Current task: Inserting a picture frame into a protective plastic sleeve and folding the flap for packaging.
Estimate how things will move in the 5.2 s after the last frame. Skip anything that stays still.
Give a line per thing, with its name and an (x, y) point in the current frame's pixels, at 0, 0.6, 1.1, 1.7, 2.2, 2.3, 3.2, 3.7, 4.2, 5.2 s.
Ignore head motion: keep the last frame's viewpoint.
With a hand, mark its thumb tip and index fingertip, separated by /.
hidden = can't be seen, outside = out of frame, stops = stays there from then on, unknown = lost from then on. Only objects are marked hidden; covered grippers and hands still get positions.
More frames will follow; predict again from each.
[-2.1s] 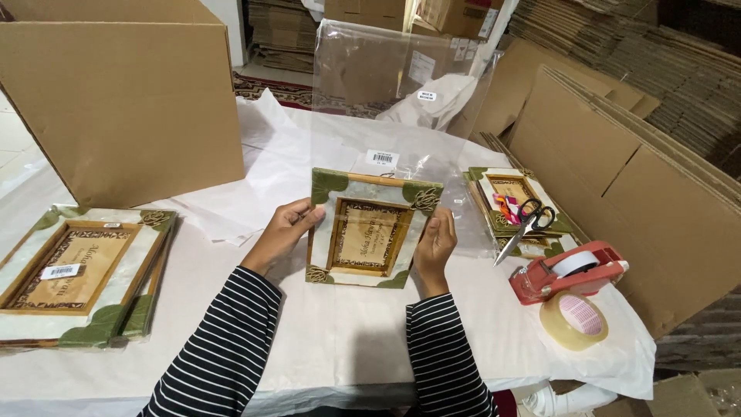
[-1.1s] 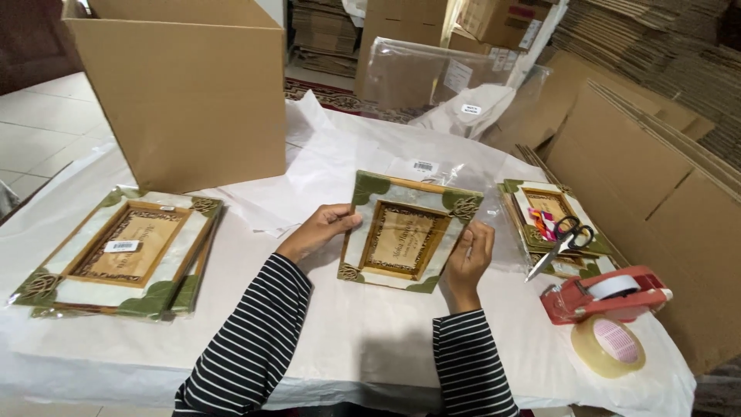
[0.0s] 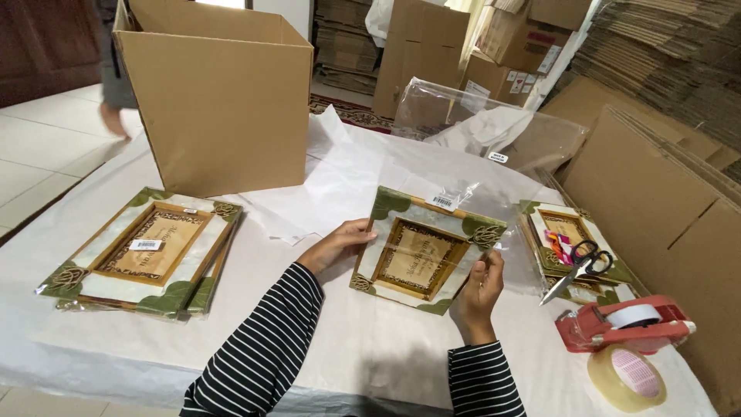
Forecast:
green and white picture frame: (421, 251) (423, 253) (424, 254) (427, 253) (426, 252) (425, 251) (424, 254) (422, 243) (393, 219) (414, 210)
clear plastic sleeve with barcode sticker: (460, 171) (459, 172) (461, 174) (457, 181) (453, 183) (453, 185) (437, 213) (432, 218) (397, 207) (418, 200)
left hand: (380, 234)/(393, 227) (386, 230)/(397, 223) (395, 231)/(393, 229) (409, 233)/(406, 236) (404, 237)/(405, 239) (401, 237)/(403, 237) (380, 260)/(383, 258) (394, 247)/(396, 242) (356, 219)/(356, 195) (383, 263)/(385, 217)
right hand: (485, 264)/(477, 259) (483, 263)/(481, 250) (485, 249)/(546, 239) (492, 260)/(482, 262) (489, 259)/(478, 264) (487, 260)/(476, 267) (472, 287)/(466, 292) (462, 281)/(479, 263) (395, 305)/(426, 229) (421, 287)/(444, 237)

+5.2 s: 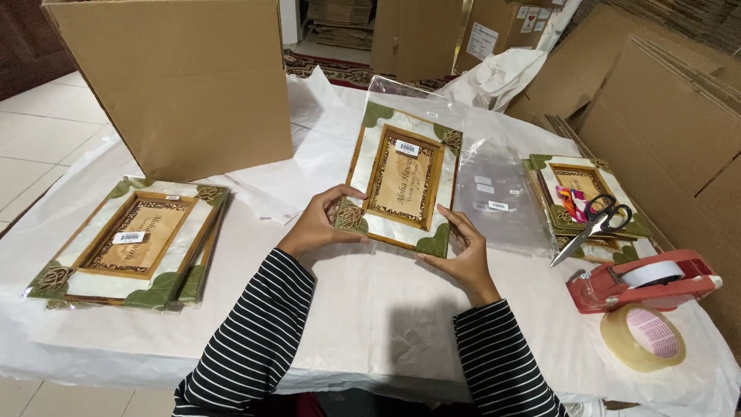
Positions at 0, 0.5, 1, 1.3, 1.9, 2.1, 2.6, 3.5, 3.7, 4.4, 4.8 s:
green and white picture frame: (402, 178) (408, 170) (430, 170) (450, 181) (456, 194) (445, 187) (437, 183) (440, 183) (441, 183) (445, 188) (431, 193)
clear plastic sleeve with barcode sticker: (405, 167) (411, 159) (432, 154) (456, 160) (464, 175) (451, 166) (442, 161) (445, 161) (446, 161) (449, 167) (433, 178)
left hand: (371, 240)/(370, 189) (371, 236)/(369, 196) (402, 252)/(394, 219) (405, 251)/(396, 232) (409, 262)/(400, 256) (407, 258)/(396, 253) (410, 260)/(396, 252) (409, 258)/(394, 250) (411, 258)/(397, 250) (414, 263)/(402, 249) (417, 265)/(406, 240)
right hand: (415, 260)/(437, 205) (415, 255)/(452, 199) (438, 231)/(476, 196) (439, 237)/(485, 204) (409, 247)/(446, 215) (408, 245)/(434, 213) (409, 245)/(435, 219) (430, 227)/(478, 201) (419, 230)/(472, 207) (415, 261)/(408, 243) (412, 245)/(410, 238)

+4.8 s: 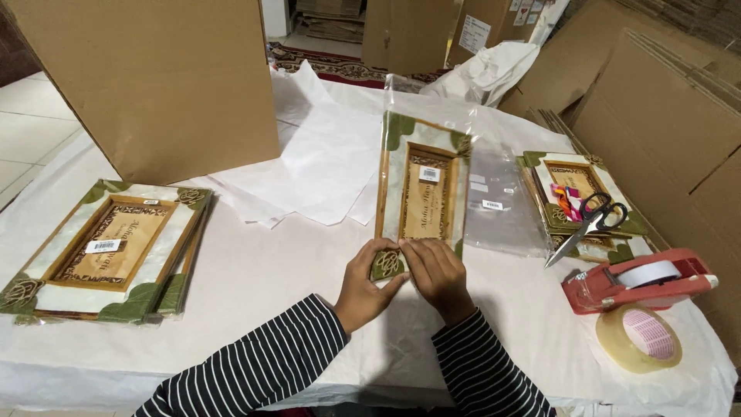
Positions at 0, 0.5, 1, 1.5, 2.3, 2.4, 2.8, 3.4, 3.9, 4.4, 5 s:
green and white picture frame: (424, 197) (399, 209) (399, 204) (395, 203) (393, 202) (393, 201) (391, 202) (393, 201) (386, 201) stops
clear plastic sleeve with barcode sticker: (426, 182) (398, 200) (399, 195) (394, 194) (392, 194) (392, 193) (390, 193) (392, 194) (385, 194) stops
left hand: (410, 274)/(398, 247) (400, 257)/(383, 228) (394, 256)/(379, 229) (396, 255)/(371, 211) (392, 256)/(373, 218) (392, 255)/(373, 219) (394, 257)/(376, 221) (390, 249)/(376, 220) (386, 246)/(371, 216) (379, 240)/(344, 189) (368, 239)/(344, 205)
right hand: (404, 252)/(402, 244) (400, 246)/(402, 236) (402, 237)/(394, 229) (397, 231)/(394, 228) (392, 236)/(391, 235) (392, 236)/(391, 235) (388, 234)/(391, 227) (402, 231)/(399, 229) (427, 236)/(426, 227) (422, 224)/(420, 221) (421, 233)/(417, 236)

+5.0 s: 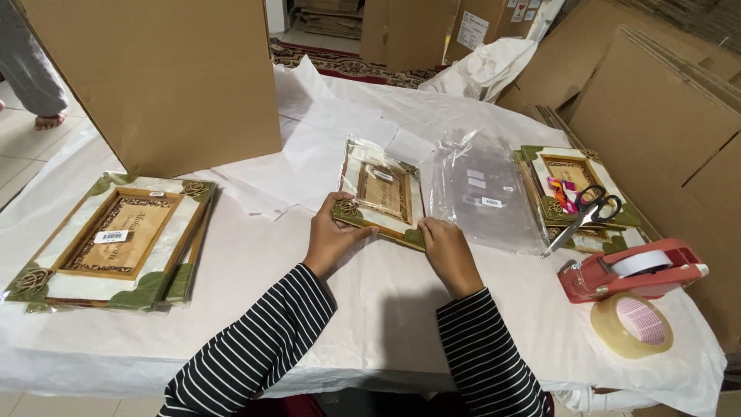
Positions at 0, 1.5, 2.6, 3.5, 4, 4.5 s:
green and white picture frame: (384, 191) (377, 186) (380, 184) (376, 186) (379, 219) (379, 221)
clear plastic sleeve with barcode sticker: (384, 185) (378, 181) (380, 180) (376, 182) (379, 216) (379, 226)
left hand: (369, 230)/(346, 197) (372, 227)/(344, 193) (362, 217)/(346, 194) (360, 216)/(346, 197) (361, 236)/(341, 216) (339, 211)/(329, 205)
right hand: (421, 224)/(417, 227) (413, 231)/(418, 235) (420, 229)/(425, 237) (412, 222)/(414, 210) (434, 233)/(430, 223) (436, 230)/(439, 211)

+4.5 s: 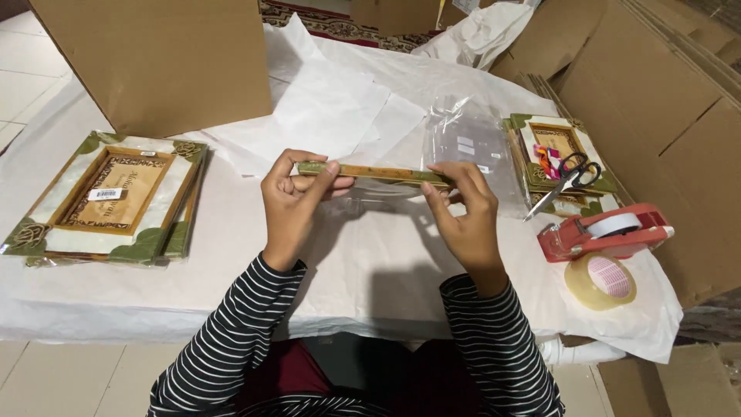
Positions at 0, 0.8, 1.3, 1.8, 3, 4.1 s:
green and white picture frame: (373, 175) (361, 133) (358, 124) (358, 125) (357, 125) (378, 148)
clear plastic sleeve with barcode sticker: (373, 180) (360, 139) (357, 130) (357, 131) (356, 130) (378, 153)
left hand: (334, 163)/(325, 159) (317, 87)/(319, 77) (320, 72)/(318, 73) (320, 77)/(321, 73) (316, 75)/(314, 74) (341, 79)/(328, 82)
right hand: (425, 184)/(429, 166) (405, 109)/(410, 94) (409, 88)/(410, 88) (407, 94)/(414, 89) (418, 93)/(424, 93) (446, 94)/(456, 95)

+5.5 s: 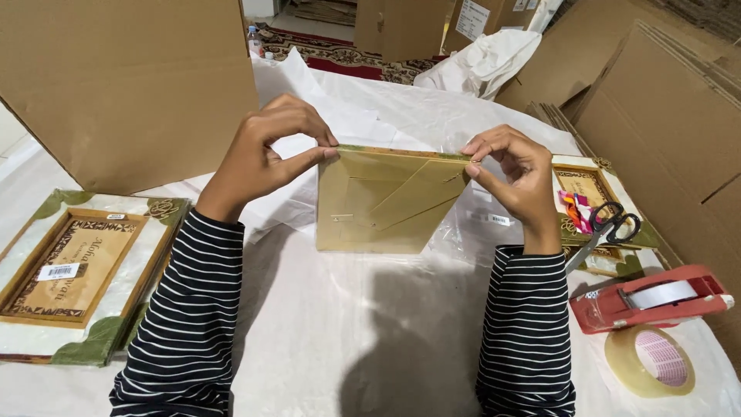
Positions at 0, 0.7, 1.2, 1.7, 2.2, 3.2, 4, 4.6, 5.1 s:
green and white picture frame: (387, 200) (386, 231) (402, 300) (398, 214) (393, 233) (395, 245) stops
clear plastic sleeve with barcode sticker: (386, 207) (385, 237) (402, 304) (397, 220) (392, 239) (394, 251) stops
left hand: (337, 152)/(331, 153) (329, 152)/(312, 157) (335, 193)/(313, 191) (342, 168)/(327, 171) (341, 165)/(328, 172) (383, 186)/(373, 190) (383, 184)/(376, 187) (379, 185)/(380, 186) (377, 185)/(380, 194)
right hand: (463, 167)/(473, 160) (484, 176)/(499, 182) (517, 199)/(527, 204) (500, 176)/(507, 180) (469, 197)/(477, 180) (443, 197)/(456, 201) (440, 194)/(449, 202) (444, 192)/(443, 192) (452, 195)/(432, 190)

